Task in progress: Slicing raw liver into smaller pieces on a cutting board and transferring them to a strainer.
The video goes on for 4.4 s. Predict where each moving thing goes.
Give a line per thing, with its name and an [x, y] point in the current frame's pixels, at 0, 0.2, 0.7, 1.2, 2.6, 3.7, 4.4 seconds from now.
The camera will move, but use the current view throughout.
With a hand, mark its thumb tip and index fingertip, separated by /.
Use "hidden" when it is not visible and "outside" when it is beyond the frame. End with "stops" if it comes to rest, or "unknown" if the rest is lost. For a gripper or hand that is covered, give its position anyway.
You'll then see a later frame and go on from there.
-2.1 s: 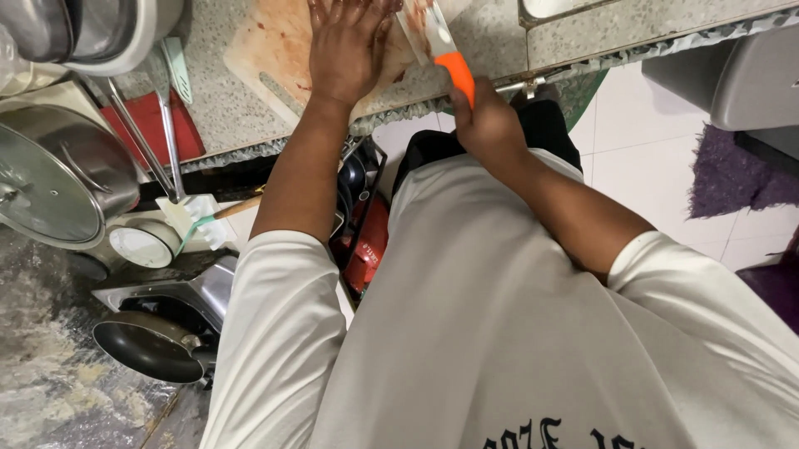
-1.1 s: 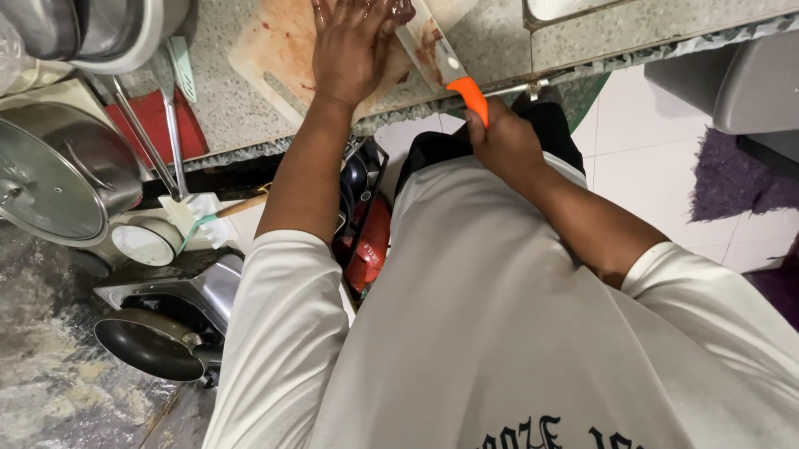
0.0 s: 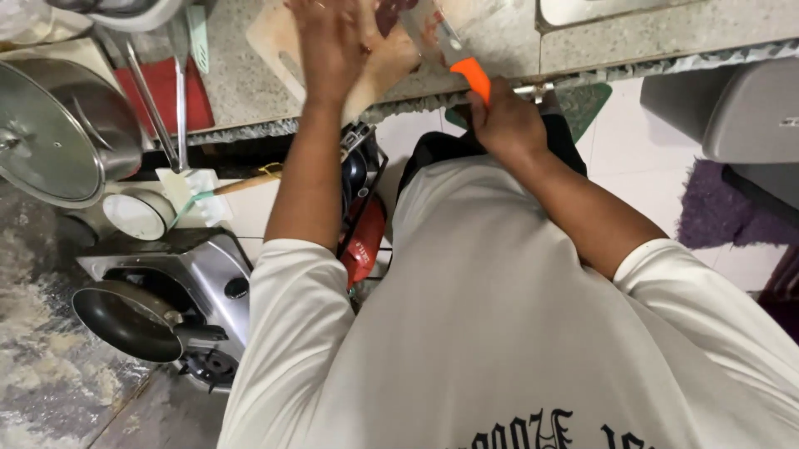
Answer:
orange-handled knife: [454, 52] [455, 50] [466, 60] [459, 49] [442, 47] [431, 56] [430, 54]
small strip of raw liver: [390, 15] outside [410, 5] outside outside [404, 5] [392, 11]
left hand: [358, 12]/outside [399, 22]/outside [391, 15]/outside [391, 15]/outside [390, 9]/outside [390, 11]/outside [354, 24]/[355, 4]
right hand: [472, 96]/[492, 101] [474, 95]/[494, 96] [488, 103]/[508, 104] [482, 96]/[502, 96] [458, 95]/[480, 93] [451, 99]/[474, 101] [456, 101]/[476, 102]

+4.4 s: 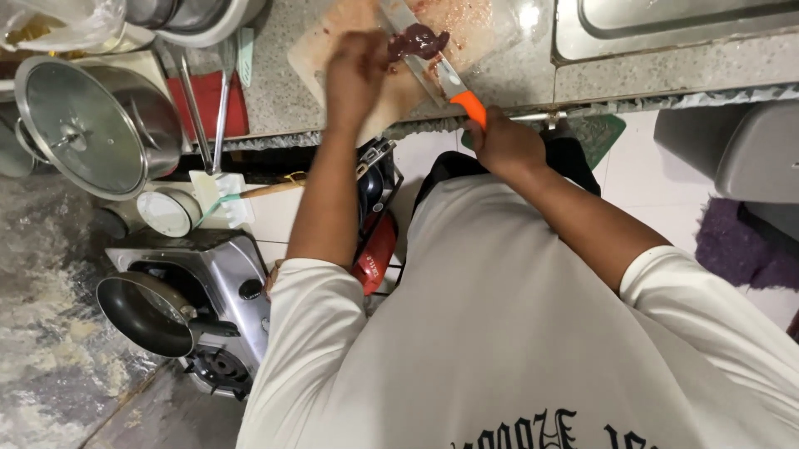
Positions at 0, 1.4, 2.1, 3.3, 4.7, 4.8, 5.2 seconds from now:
orange-handled knife: [449, 82] [452, 82] [450, 66] [457, 85] [447, 71] [413, 66] [432, 1]
small strip of raw liver: [418, 42] [408, 55] [389, 65] [401, 52] stops
left hand: [383, 52]/[385, 35] [404, 90]/[391, 78] [385, 91]/[374, 88] [394, 70]/[389, 62] [381, 66]/[382, 72] [380, 70]/[380, 71] [335, 62]/[325, 64]
right hand: [472, 125]/[490, 127] [514, 106]/[514, 82] [516, 103]/[509, 76] [505, 125]/[516, 107] [488, 107]/[500, 90] [457, 99]/[466, 77] [492, 45]/[495, 23]

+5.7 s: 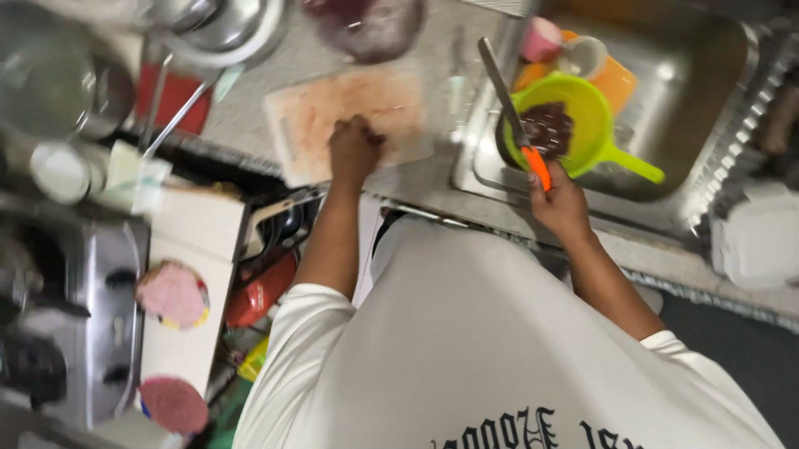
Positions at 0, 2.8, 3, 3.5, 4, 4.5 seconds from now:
orange-handled knife: [514, 122] [461, 112] [449, 128] [464, 154] [509, 176] [535, 176]
left hand: [381, 141]/[365, 133] outside [325, 28]/outside [335, 2]/outside outside outside
right hand: [533, 178]/[538, 176] [453, 161]/[460, 156] [445, 190]/[444, 192] [451, 215]/[451, 214] [485, 234]/[481, 233] [514, 238]/[508, 234]

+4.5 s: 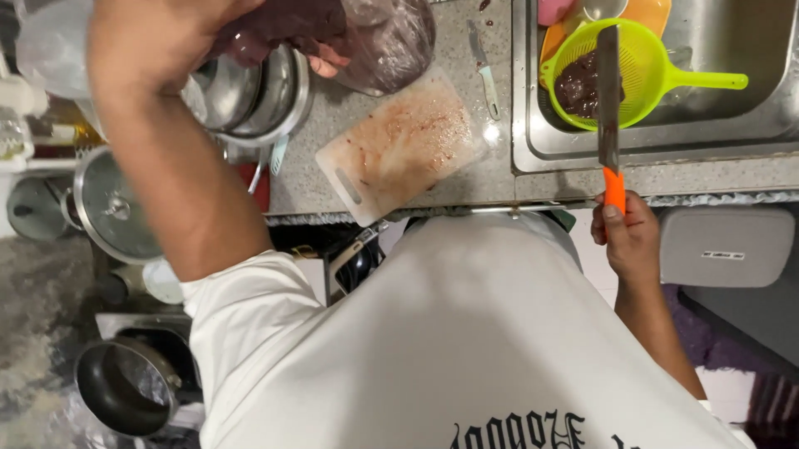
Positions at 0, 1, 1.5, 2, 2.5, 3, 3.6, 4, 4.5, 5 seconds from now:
orange-handled knife: [609, 135] [515, 171] [449, 178] [443, 198] [396, 199] [378, 197] [367, 198] [364, 183] [374, 202] [386, 231]
large slab of raw liver: [285, 27] [412, 139] [402, 147] [396, 153] [393, 151] [407, 144] [405, 146] [405, 148] [405, 153] [417, 144]
left hand: outside/[225, 28] [374, 179]/[381, 172] [375, 178]/[352, 150] [356, 174]/[365, 156] [332, 166]/[336, 157] [355, 167]/[352, 151] [352, 168]/[353, 153] [352, 169]/[354, 157] [352, 166]/[349, 150] [361, 169]/[357, 154]
right hand: [610, 204]/[599, 203] [544, 219]/[541, 213] [464, 222]/[460, 208] [461, 247]/[465, 246] [414, 239]/[421, 231] [391, 240]/[402, 236] [369, 242]/[383, 237] [366, 229]/[377, 220] [376, 247]/[388, 238] [394, 272]/[409, 266]

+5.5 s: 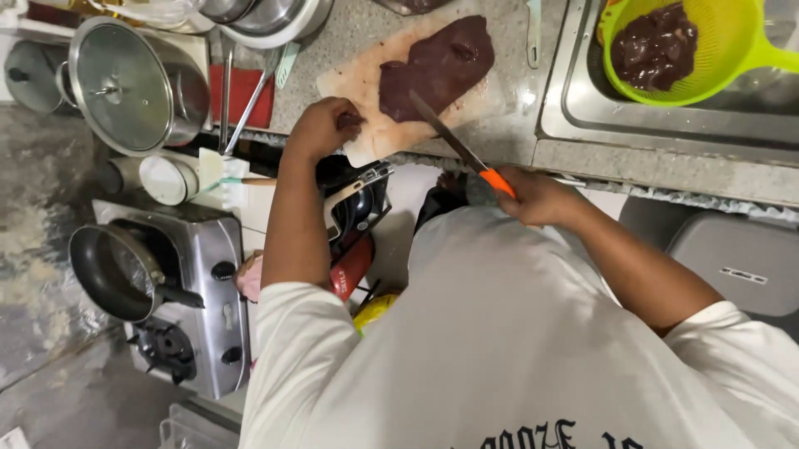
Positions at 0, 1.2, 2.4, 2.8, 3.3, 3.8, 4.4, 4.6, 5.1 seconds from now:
orange-handled knife: [467, 155] [441, 134] [428, 134] [426, 132] [454, 131] [452, 132] [439, 143] [432, 149] [412, 166]
small chunk of raw liver: [348, 121] [389, 123] [375, 117] [374, 113] [374, 108] [362, 124] [377, 114] [377, 109] [373, 131]
left hand: [359, 133]/[358, 119] [398, 133]/[371, 112] [376, 128]/[354, 110] [377, 121]/[348, 107] [376, 118]/[367, 100] [360, 118]/[351, 106] [383, 117]/[375, 115] [379, 123]/[380, 118] [370, 131]/[371, 116]
right hand: [497, 201]/[499, 189] [480, 164]/[480, 149] [455, 173]/[460, 147] [453, 172]/[458, 142] [486, 169]/[492, 142] [486, 171]/[491, 142] [474, 190]/[480, 163] [462, 199]/[464, 170] [421, 214]/[435, 190]

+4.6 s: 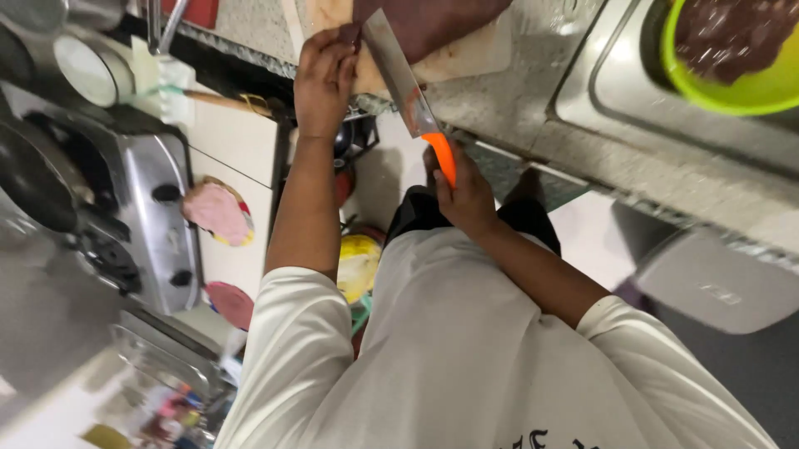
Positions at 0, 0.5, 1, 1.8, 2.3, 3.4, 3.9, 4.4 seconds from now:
orange-handled knife: [415, 105] [386, 121] [378, 113] [383, 103] [382, 94] [380, 103] [374, 105] [372, 104]
small chunk of raw liver: [348, 36] [340, 66] [338, 64] [353, 43] [352, 48] [342, 46] hidden hidden
left hand: [348, 57]/[352, 50] [335, 67]/[340, 44] [332, 64]/[336, 43] [358, 66]/[347, 21] [357, 68]/[346, 23] [352, 73]/[338, 24] stops
right hand: [439, 175]/[449, 139] [388, 181]/[411, 156] [374, 176]/[400, 150] [389, 166]/[405, 142] [387, 156]/[405, 126] [385, 162]/[402, 131] [381, 159]/[398, 128] [379, 149]/[392, 117]

